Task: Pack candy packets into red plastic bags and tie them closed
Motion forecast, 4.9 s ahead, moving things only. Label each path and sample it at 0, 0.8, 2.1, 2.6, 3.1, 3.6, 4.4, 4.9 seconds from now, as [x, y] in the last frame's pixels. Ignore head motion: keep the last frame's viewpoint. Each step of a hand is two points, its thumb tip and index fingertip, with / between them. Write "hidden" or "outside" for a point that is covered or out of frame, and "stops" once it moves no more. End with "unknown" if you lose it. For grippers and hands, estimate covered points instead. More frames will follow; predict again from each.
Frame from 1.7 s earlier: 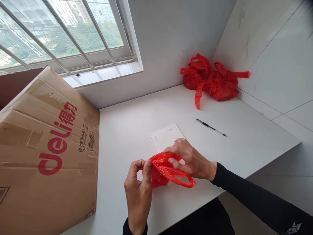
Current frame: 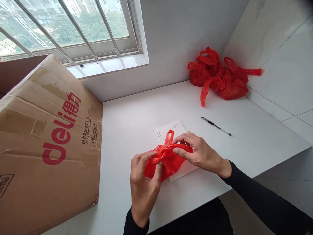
red plastic bag of candy packets: [166, 161] [163, 163] [160, 171] [150, 172] [154, 183] [155, 180] [160, 175] [164, 177]
left hand: [156, 163]/[154, 155] [131, 167]/[131, 165] [152, 171]/[150, 189] [128, 170]/[137, 163] [149, 184]/[143, 182] [149, 183]/[145, 189] [155, 179]/[152, 178] [160, 186]/[156, 190]
right hand: [176, 148]/[176, 145] [193, 139]/[193, 134] [175, 166]/[165, 152] [175, 170]/[164, 175] [172, 192]/[170, 186] [171, 187]/[162, 182] [175, 170]/[173, 176] [185, 174]/[179, 182]

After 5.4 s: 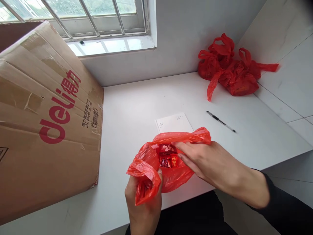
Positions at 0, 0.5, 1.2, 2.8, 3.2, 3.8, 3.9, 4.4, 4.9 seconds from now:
red plastic bag of candy packets: [165, 163] [164, 161] [164, 160] [199, 174] [203, 173] [182, 167] [183, 169] [173, 161] [169, 161]
left hand: [160, 169]/[156, 173] [136, 164]/[136, 152] [128, 140]/[141, 135] [203, 179]/[178, 134] [211, 158]/[196, 179] [181, 133]/[172, 154] [188, 136]/[175, 157] [163, 124]/[167, 134] [161, 146]/[160, 141]
right hand: [184, 155]/[174, 151] [194, 138]/[190, 117] [182, 133]/[177, 120] [199, 128]/[195, 125] [190, 139]/[176, 116] [177, 132]/[166, 125] [175, 134]/[172, 129] [178, 157]/[178, 151] [168, 159]/[157, 129]

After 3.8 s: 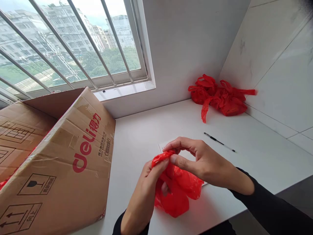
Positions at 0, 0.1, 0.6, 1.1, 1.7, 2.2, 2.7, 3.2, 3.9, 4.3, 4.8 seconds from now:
red plastic bag of candy packets: [175, 186] [176, 188] [170, 182] [170, 183] [172, 183] [172, 185] [174, 186] [171, 185] [173, 188] [171, 181] [172, 180]
left hand: [173, 160]/[169, 176] [178, 162]/[172, 179] [162, 152]/[166, 159] [163, 170]/[162, 166] [158, 170]/[162, 164] [160, 174]/[162, 173] [160, 181]/[162, 158] [150, 190]/[153, 168] [152, 195]/[164, 196] [150, 195]/[150, 179] [154, 184]/[153, 168]
right hand: [170, 158]/[163, 154] [169, 160]/[167, 157] [173, 178]/[172, 174] [169, 181]/[159, 156] [176, 157]/[163, 146] [171, 162]/[160, 150] [172, 159]/[167, 161] [182, 148]/[181, 151] [181, 149]/[179, 151] [188, 143]/[182, 144] [185, 147]/[185, 160]

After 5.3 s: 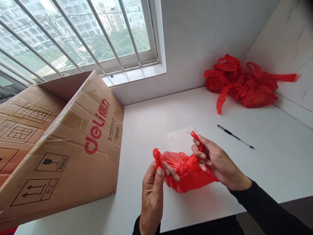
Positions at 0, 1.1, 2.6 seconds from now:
red plastic bag of candy packets: [185, 172] [189, 181] [177, 168]
left hand: [159, 167]/[167, 180] [160, 170]/[172, 182] [171, 171]/[173, 152]
right hand: [197, 135]/[198, 148] [202, 134]/[206, 153] [187, 168]/[180, 153]

